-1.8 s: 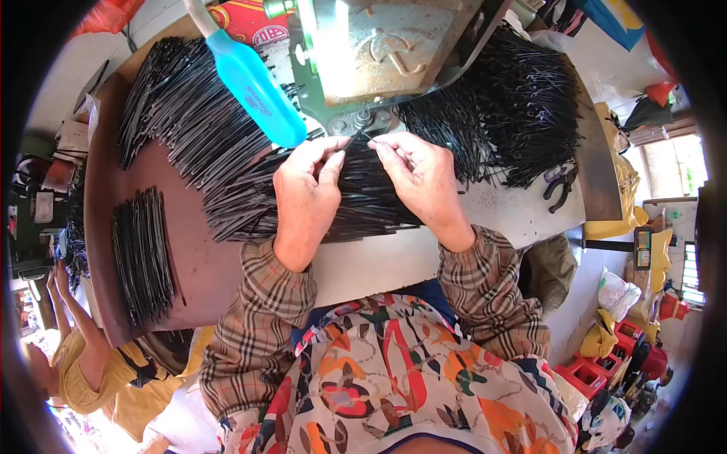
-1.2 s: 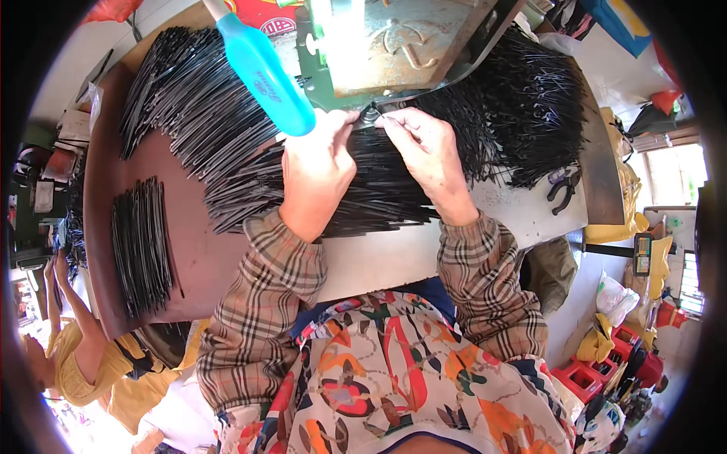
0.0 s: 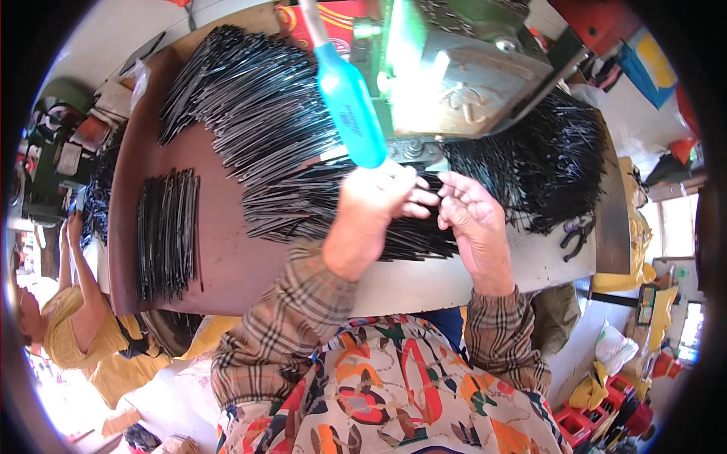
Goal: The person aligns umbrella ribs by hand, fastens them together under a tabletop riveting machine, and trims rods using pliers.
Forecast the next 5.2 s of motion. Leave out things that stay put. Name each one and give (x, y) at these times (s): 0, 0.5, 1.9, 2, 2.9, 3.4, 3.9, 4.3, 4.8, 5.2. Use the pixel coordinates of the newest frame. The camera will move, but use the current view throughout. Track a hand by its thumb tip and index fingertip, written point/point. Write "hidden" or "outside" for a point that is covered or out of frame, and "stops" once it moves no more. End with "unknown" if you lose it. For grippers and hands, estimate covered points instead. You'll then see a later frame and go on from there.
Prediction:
left hand: (411, 175)/(411, 177) (340, 162)/(340, 157) (324, 155)/(320, 152) (323, 155)/(319, 152) (321, 157)/(316, 156) (318, 159)/(318, 155) (370, 180)/(384, 161) (384, 178)/(394, 163) (380, 180)/(389, 165) (378, 182)/(387, 167)
right hand: (443, 205)/(440, 177) (437, 185)/(434, 179) (436, 186)/(429, 188) (435, 186)/(429, 188) (436, 189)/(430, 190) (441, 185)/(437, 185) (442, 182)/(431, 177) (419, 179)/(408, 175) stops

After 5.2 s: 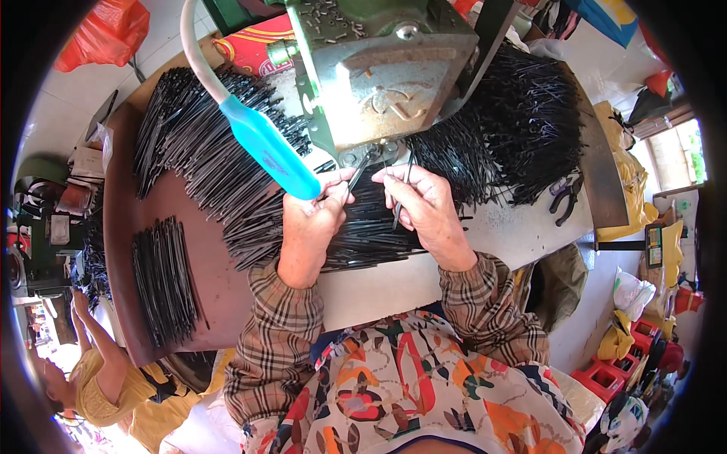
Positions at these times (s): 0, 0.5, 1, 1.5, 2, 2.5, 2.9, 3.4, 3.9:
short black umbrella rib: (402, 193) (398, 188) (400, 176) (400, 178) (403, 177) (404, 175) (410, 159) (408, 159) (408, 146)
long black umbrella rib: (356, 176) (353, 175) (357, 159) (358, 159) (358, 157) (359, 159) (368, 166) (369, 164) (363, 152)
left hand: (345, 191)/(351, 173) (349, 191)/(352, 172) (347, 179)/(351, 163) (346, 179)/(352, 164) (341, 199)/(352, 161) (330, 189)/(341, 169) (346, 176)/(350, 181) (346, 173)/(350, 178) (345, 163)/(345, 163)
right hand: (388, 181)/(376, 180) (383, 176)/(372, 178) (384, 169)/(373, 170) (386, 168)/(374, 170) (387, 167)/(380, 174) (389, 167)/(388, 172) (400, 154)/(399, 156) (402, 153)/(401, 155) (398, 141)/(399, 143)

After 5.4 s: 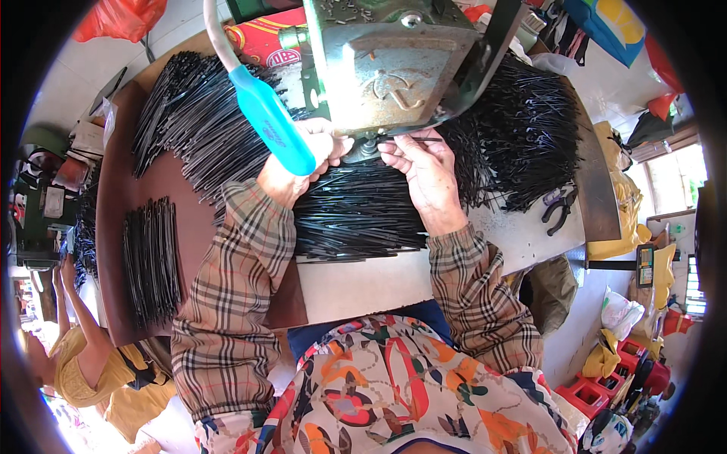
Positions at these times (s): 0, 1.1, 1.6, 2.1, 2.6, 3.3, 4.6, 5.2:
short black umbrella rib: (411, 138) (270, 252) (301, 233) (310, 213) (341, 218) (348, 179) (362, 179) (365, 159)
long black umbrella rib: (361, 135) (270, 253) (323, 257) (324, 250) (341, 264) (337, 223) (350, 224) (356, 209)
long thin black wire rib: hidden hidden hidden hidden hidden (354, 260) (391, 252) (390, 225)
left hand: (351, 137)/(340, 147) (232, 248)/(251, 228) (299, 227)/(297, 198) (312, 221)/(310, 200) (346, 220)/(340, 218) (353, 191)/(350, 166) (368, 185)/(364, 157) (375, 169)/(369, 143)
right hand: (402, 133)/(401, 133) (314, 265)/(312, 257) (509, 160)/(508, 154) (530, 129)/(528, 120) (475, 191)/(479, 180) (370, 173)/(362, 178) (372, 165)/(367, 170) (379, 147)/(370, 152)

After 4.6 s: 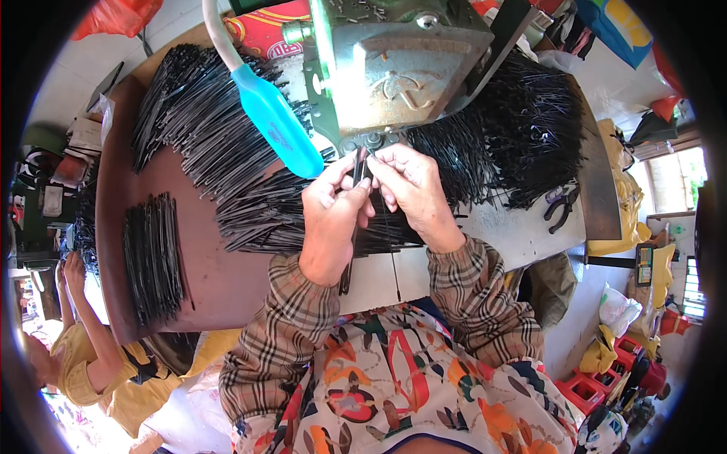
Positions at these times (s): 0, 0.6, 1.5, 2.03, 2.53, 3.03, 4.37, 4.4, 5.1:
short black umbrella rib: (363, 176) (367, 155) (366, 184) (370, 172) (373, 175) (370, 177) hidden hidden hidden
long black umbrella rib: (351, 221) (357, 207) (349, 207) (352, 199) (358, 199) (355, 202) (360, 257) (363, 256) hidden
long thin black wire rib: (392, 250) (391, 222) (392, 224) (373, 222) (384, 222) (379, 224) (360, 261) (363, 259) hidden
left hand: (370, 182)/(366, 153) (377, 166)/(371, 139) (362, 216)/(364, 204) (367, 204)/(368, 198) (371, 199)/(378, 194) (368, 200)/(375, 196) (338, 267)/(339, 258) (343, 267)/(344, 258) (351, 248)/(350, 236)
right hand: (374, 162)/(368, 166) (381, 144)/(372, 148) (381, 143)/(378, 150) (371, 155)/(371, 163) (375, 150)/(377, 156) (372, 151)/(371, 158) (381, 265)/(382, 254) (379, 265)/(381, 254) (462, 170)/(470, 168)

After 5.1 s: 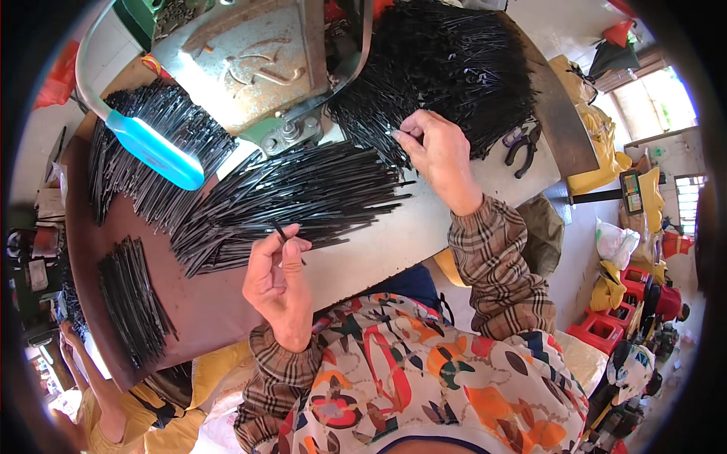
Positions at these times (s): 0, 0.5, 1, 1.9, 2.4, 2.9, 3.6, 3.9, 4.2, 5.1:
short black umbrella rib: (285, 239) (287, 215) (305, 166) (256, 191) (259, 212) (259, 233) (236, 237) (237, 239) (241, 235) (256, 227)
short thin metal link rod: (392, 134) (360, 144) (317, 160) (300, 191) (292, 207) (289, 227) (285, 241) (287, 241) (292, 240) (306, 236)
left hand: (293, 246)/(290, 234) (286, 217)/(285, 199) (308, 172)/(309, 171) (279, 193)/(276, 202) (276, 194)/(275, 205) (269, 216)/(270, 229) (253, 222)/(263, 234) (254, 222)/(265, 235) (262, 221)/(270, 234) (279, 213)/(283, 229)
right hand: (401, 134)/(409, 130) (441, 128)/(446, 123) (321, 152)/(318, 155) (319, 187)/(309, 181) (306, 217)/(298, 209) (302, 234)/(295, 226) (307, 257)/(290, 246) (307, 255)/(288, 253) (312, 254)/(293, 254) (322, 247)/(308, 244)

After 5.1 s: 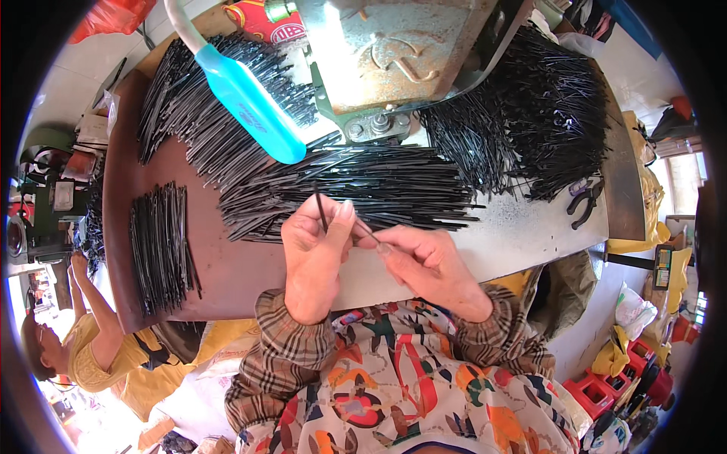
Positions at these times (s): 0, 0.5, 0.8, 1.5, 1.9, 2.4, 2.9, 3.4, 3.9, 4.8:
short black umbrella rib: (321, 211) (341, 149) (353, 150) (360, 142) (371, 127) (371, 124) (374, 123) (374, 180) (413, 170) (346, 261)
short thin metal link rod: (369, 233) (377, 152) (370, 146) (381, 142) (389, 124) (392, 122) (400, 124) (397, 150) (395, 170) hidden
left hand: (349, 203)/(348, 220) (352, 155)/(355, 148) (351, 159)/(349, 145) (352, 158)/(354, 143) (355, 137)/(362, 119) (358, 140)/(366, 122) (354, 144)/(364, 126) (372, 149)/(367, 151) (379, 175)/(382, 177) (255, 171)/(255, 172)
right hand: (382, 248)/(367, 240) (389, 163)/(386, 157) (383, 159)/(380, 153) (392, 150)/(385, 142) (395, 133)/(390, 128) (399, 132)/(394, 127) (405, 132)/(403, 129) (400, 159)/(397, 141) (413, 165)/(404, 157) (339, 259)/(329, 253)

